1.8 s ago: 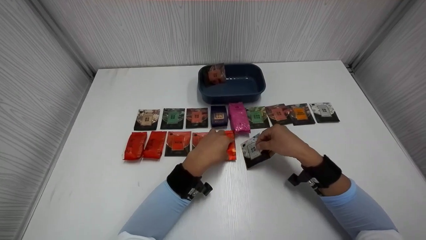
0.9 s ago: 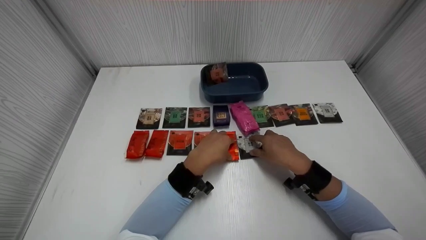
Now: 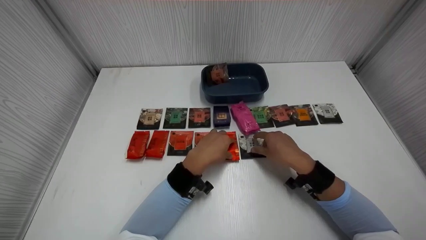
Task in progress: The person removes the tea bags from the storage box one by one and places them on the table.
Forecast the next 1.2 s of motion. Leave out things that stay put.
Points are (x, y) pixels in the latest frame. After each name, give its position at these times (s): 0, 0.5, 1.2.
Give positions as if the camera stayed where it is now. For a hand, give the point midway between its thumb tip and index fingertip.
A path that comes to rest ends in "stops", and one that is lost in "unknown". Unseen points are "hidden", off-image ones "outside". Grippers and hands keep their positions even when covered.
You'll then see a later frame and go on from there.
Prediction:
left hand: (227, 151) (213, 102) unknown
right hand: (249, 141) (246, 109) unknown

